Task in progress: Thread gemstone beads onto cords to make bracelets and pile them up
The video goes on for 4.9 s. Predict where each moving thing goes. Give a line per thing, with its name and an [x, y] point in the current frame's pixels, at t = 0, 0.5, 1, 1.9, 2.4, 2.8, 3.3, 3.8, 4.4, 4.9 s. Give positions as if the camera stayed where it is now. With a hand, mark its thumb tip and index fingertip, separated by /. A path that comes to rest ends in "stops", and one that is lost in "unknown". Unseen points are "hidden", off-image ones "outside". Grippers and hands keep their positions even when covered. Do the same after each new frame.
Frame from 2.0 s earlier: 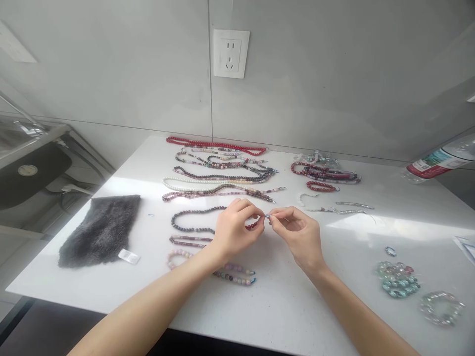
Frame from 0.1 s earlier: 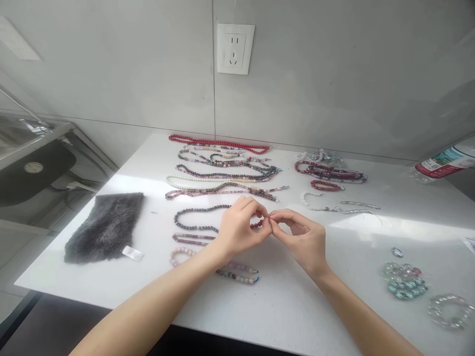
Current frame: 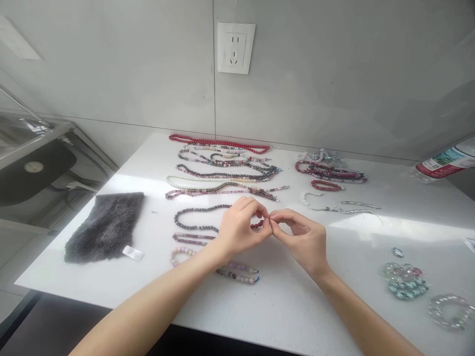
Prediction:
right hand: [272, 221]/[272, 220] [271, 224]/[272, 225] [270, 225]/[271, 226] [273, 222]/[273, 222] [273, 221]/[275, 219] [275, 216]/[280, 216] [274, 217]/[273, 210] [273, 219]/[273, 217] stops

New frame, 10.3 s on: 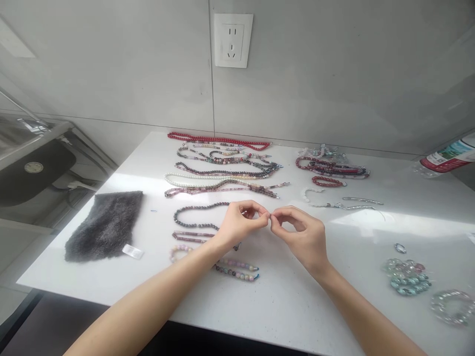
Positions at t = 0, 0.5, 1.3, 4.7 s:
right hand: [272, 219]/[274, 219] [271, 215]/[274, 222] [269, 214]/[269, 220] [286, 328]/[298, 324]

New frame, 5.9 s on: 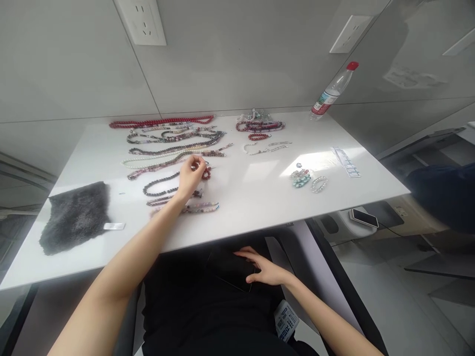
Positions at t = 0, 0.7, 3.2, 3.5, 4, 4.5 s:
right hand: [246, 284]/[234, 254] [248, 280]/[233, 253] [233, 224]/[226, 218] [215, 156]/[212, 159] [218, 160]/[215, 162] [217, 159]/[216, 161]

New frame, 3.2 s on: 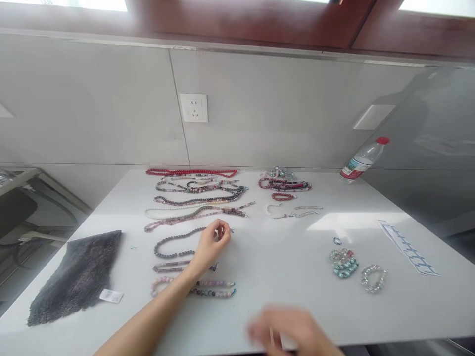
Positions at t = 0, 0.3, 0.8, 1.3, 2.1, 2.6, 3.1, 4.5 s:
right hand: [250, 339]/[242, 324] [235, 225]/[231, 228] [237, 229]/[234, 231] [237, 228]/[235, 229] [236, 231]/[234, 233] [237, 231]/[237, 234] [234, 232]/[235, 234] [240, 229]/[239, 234]

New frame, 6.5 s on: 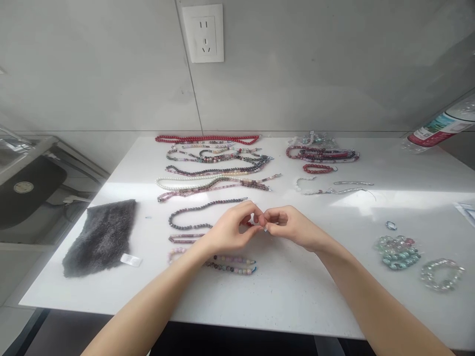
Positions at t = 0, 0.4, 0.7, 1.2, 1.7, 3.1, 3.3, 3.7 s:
dark red bead strand on cord: [248, 222] [250, 223] [252, 225] [251, 226] [248, 222] [251, 228] stops
left hand: [258, 227]/[262, 227] [254, 226]/[261, 226] [255, 225]/[262, 226] [247, 226]/[260, 228] [251, 221]/[259, 221] [253, 224]/[258, 228] stops
right hand: [270, 228]/[269, 231] [269, 229]/[268, 232] [269, 229]/[267, 232] [269, 231]/[264, 234] [266, 224]/[268, 228] [266, 232]/[268, 237] [265, 232]/[269, 238] [261, 233]/[263, 240]

